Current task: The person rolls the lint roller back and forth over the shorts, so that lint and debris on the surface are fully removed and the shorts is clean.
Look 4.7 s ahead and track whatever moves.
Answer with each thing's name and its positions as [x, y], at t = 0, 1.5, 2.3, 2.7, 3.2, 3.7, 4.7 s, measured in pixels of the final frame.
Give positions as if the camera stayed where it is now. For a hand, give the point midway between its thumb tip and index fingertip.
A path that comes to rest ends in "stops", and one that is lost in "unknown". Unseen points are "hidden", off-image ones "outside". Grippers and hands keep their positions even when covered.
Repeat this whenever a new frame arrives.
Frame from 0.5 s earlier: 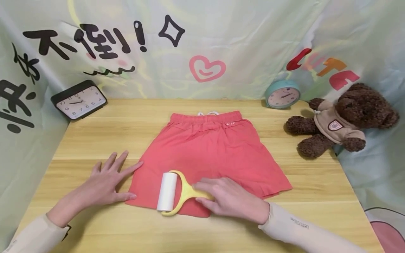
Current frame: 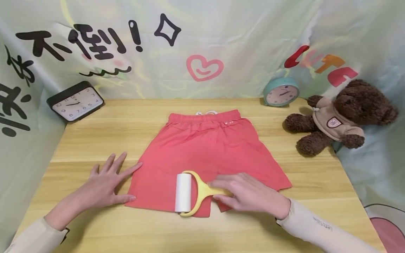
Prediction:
yellow-handled lint roller: [199, 192] [244, 188] [270, 187] [287, 186] [308, 186] [330, 186] [304, 159]
right hand: [215, 196] [260, 191] [286, 191] [304, 191] [326, 191] [349, 193] [316, 173]

